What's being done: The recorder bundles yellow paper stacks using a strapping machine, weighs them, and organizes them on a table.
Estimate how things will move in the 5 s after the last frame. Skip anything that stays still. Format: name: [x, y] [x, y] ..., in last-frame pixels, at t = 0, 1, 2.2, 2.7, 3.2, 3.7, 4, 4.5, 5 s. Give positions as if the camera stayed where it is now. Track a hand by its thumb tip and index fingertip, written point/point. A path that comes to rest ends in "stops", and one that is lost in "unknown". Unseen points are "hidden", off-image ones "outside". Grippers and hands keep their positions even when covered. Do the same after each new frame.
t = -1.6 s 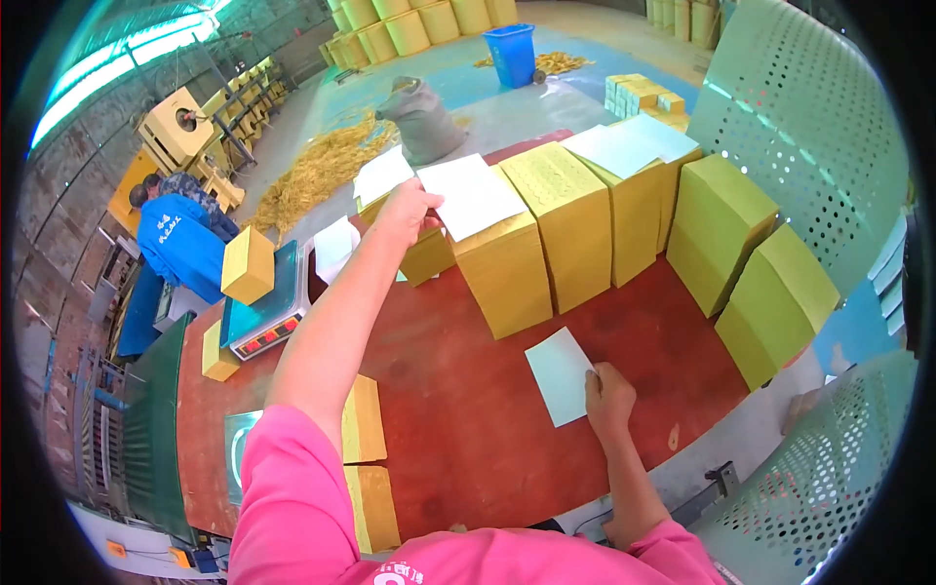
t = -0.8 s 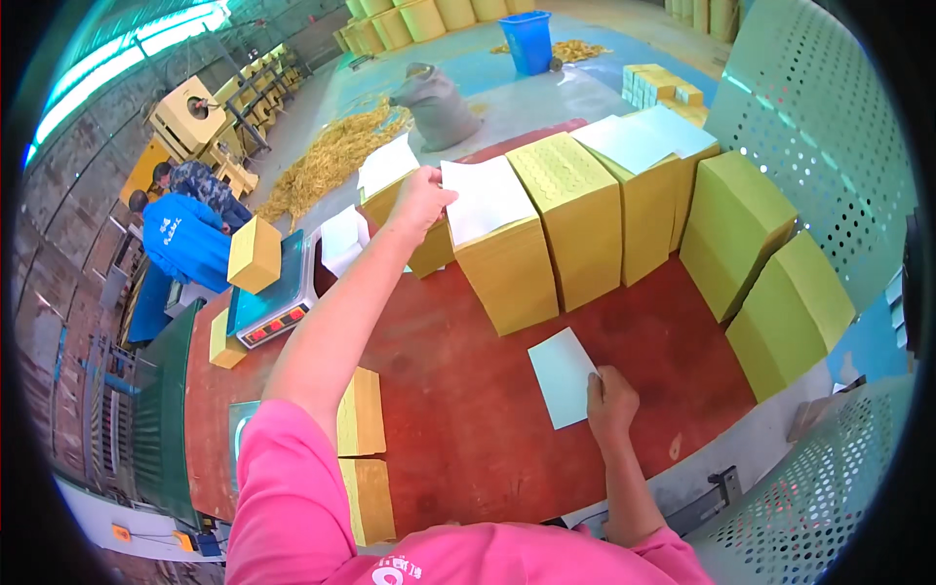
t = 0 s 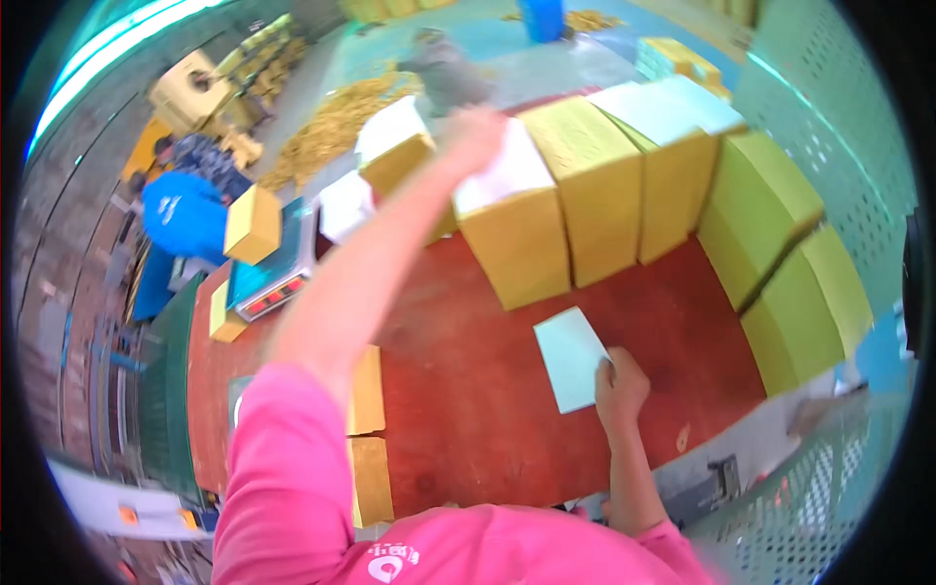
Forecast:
yellow paper stack: [516, 237] [497, 526] outside outside outside outside outside outside outside
white paper sheet: [505, 170] [437, 558] outside outside hidden hidden hidden hidden hidden
white paper sheet: [570, 358] [568, 514] outside outside outside outside outside outside hidden
left hand: [508, 145]/[497, 142] [468, 546]/[506, 519] outside outside outside outside outside outside outside
right hand: [612, 364]/[613, 359] [536, 526]/[532, 506] outside outside outside outside outside outside outside

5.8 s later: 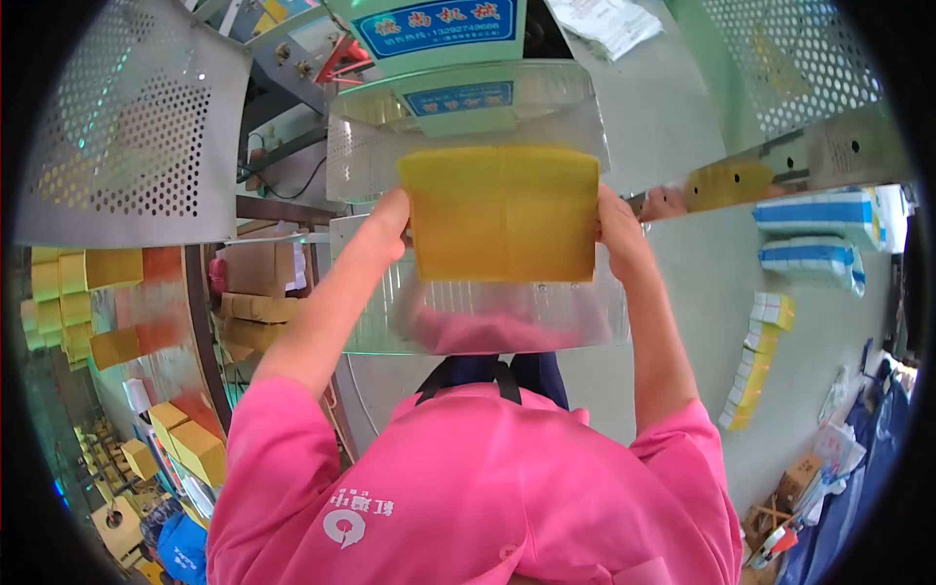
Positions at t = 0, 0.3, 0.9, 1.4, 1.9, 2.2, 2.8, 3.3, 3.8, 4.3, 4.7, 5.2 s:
yellow paper stack: [502, 216] [499, 181] [515, 180] [518, 178] [524, 180] [527, 184] [530, 181] [495, 264] [498, 287] [671, 421] [746, 426] [797, 394]
white paper sheet: hidden hidden hidden hidden hidden hidden hidden hidden [574, 270] [703, 426] hidden hidden
left hand: [424, 177]/[438, 188] [409, 150]/[428, 174] [436, 172]/[456, 167] [440, 174]/[438, 156] [456, 179]/[461, 171] [467, 183]/[474, 187] [481, 178]/[480, 175] [418, 275]/[422, 281] [428, 260]/[445, 258] [675, 375]/[671, 372] [763, 384]/[756, 389] [812, 355]/[804, 362]
right hand: [595, 194]/[575, 190] [590, 172]/[574, 179] [597, 167]/[580, 157] [606, 174]/[590, 159] [608, 166]/[585, 157] [614, 178]/[584, 184] [605, 178]/[580, 176] [585, 252]/[582, 257] [582, 285]/[571, 270] [697, 439]/[692, 420] [755, 450]/[756, 436] [797, 420]/[795, 413]

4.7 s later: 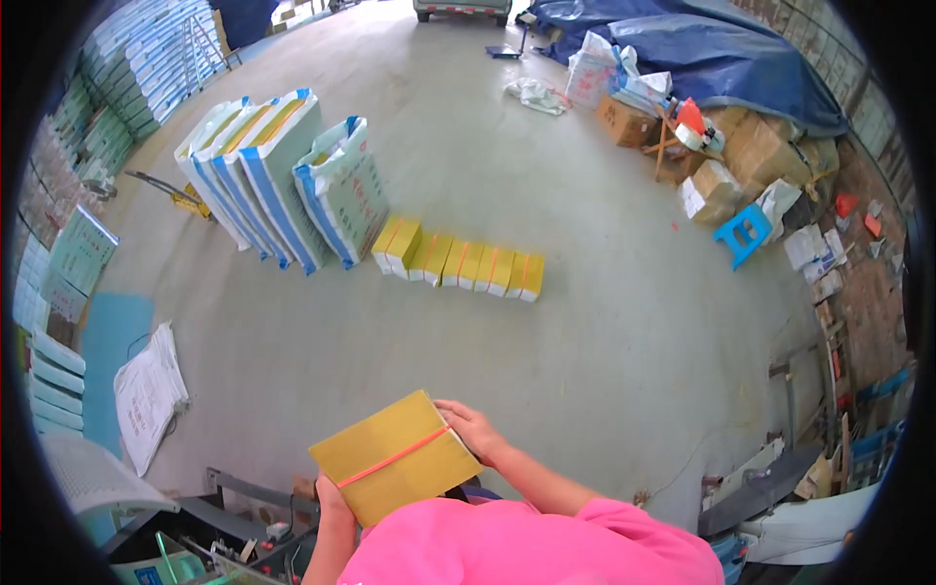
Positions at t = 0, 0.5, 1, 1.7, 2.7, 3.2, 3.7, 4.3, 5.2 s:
yellow paper stack: [395, 456] [412, 293] [444, 258] [444, 260] [436, 257] stops
left hand: [329, 452]/[347, 446] [359, 279]/[375, 284] [402, 266]/[417, 262] [416, 272]/[424, 272] [413, 263]/[425, 274] stops
right hand: [447, 412]/[434, 404] [461, 267]/[454, 268] [460, 231]/[455, 237] [440, 239]/[440, 244] [432, 223]/[432, 229] [421, 229]/[425, 237] [457, 243]/[461, 249] [461, 240]/[455, 243] [458, 239]/[453, 242]

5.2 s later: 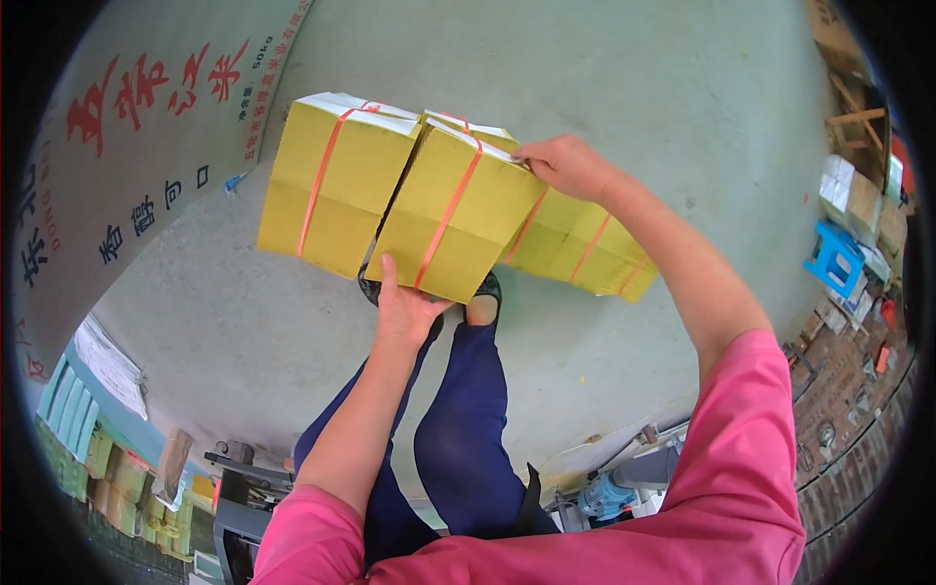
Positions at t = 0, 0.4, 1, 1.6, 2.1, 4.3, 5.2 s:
white paper sheet: [477, 143] [479, 146] [494, 151] [476, 134] [500, 127] hidden hidden
left hand: [383, 255]/[419, 245] [380, 254]/[418, 246] [385, 253]/[419, 244] [360, 255]/[366, 237] [365, 289]/[348, 275] [469, 576]/[470, 568] outside
right hand: [536, 165]/[517, 159] [538, 167]/[519, 161] [552, 166]/[532, 143] [502, 144]/[495, 142] [517, 148]/[522, 124] [406, 568]/[405, 562] outside

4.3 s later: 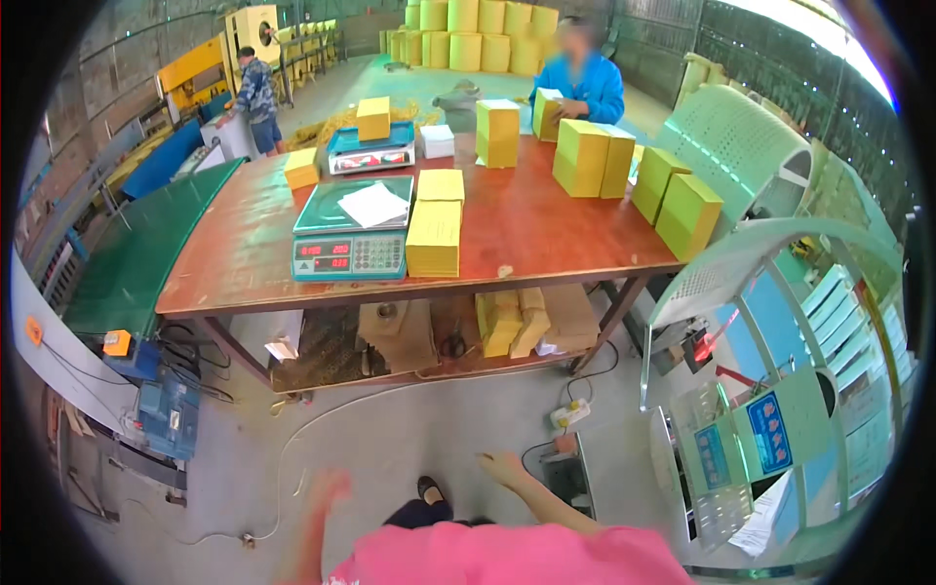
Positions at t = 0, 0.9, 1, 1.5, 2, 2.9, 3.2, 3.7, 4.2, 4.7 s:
left hand: [342, 476]/[345, 479] [379, 208]/[379, 215] [381, 208]/[381, 215] [386, 205]/[388, 213] [381, 199]/[387, 212] [382, 202]/[387, 211] [381, 204]/[386, 211] [380, 212]/[374, 201] [381, 210]/[384, 208] [380, 214]/[384, 208]
right hand: [480, 470]/[481, 465] [418, 203]/[419, 194] [414, 209]/[415, 200] [406, 203]/[405, 191] [397, 200]/[391, 200] [398, 209]/[393, 206] [401, 209]/[394, 206] [401, 210]/[396, 207] [401, 211]/[394, 207] [406, 205]/[402, 197]

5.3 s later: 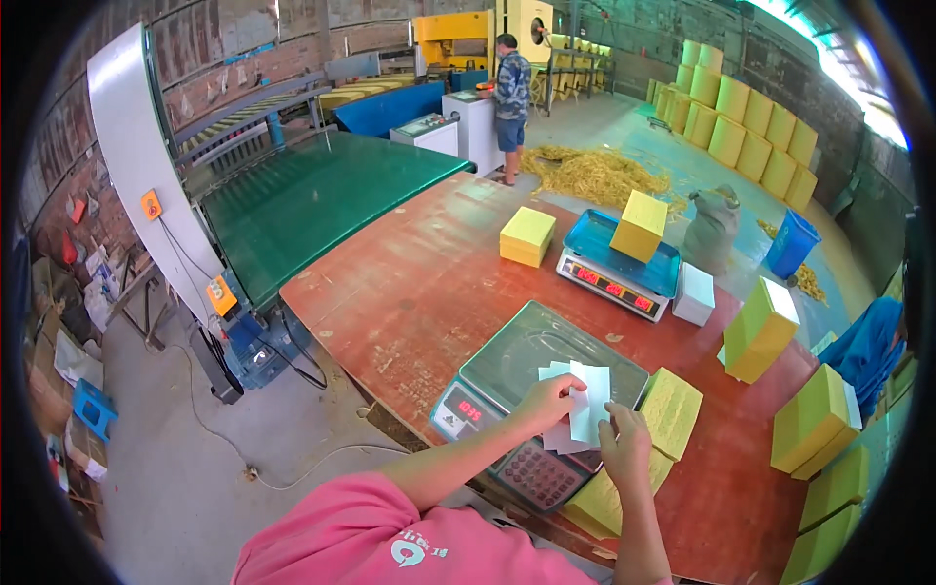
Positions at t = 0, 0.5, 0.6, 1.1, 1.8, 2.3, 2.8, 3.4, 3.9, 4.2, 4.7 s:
left hand: [572, 401]/[584, 390] [586, 391]/[582, 392] [586, 393]/[581, 394] [587, 391]/[582, 393] [587, 389]/[585, 392] [585, 390]/[583, 392] stops
right hand: [606, 427]/[610, 411] [602, 405]/[601, 386] [596, 406]/[593, 391] stops

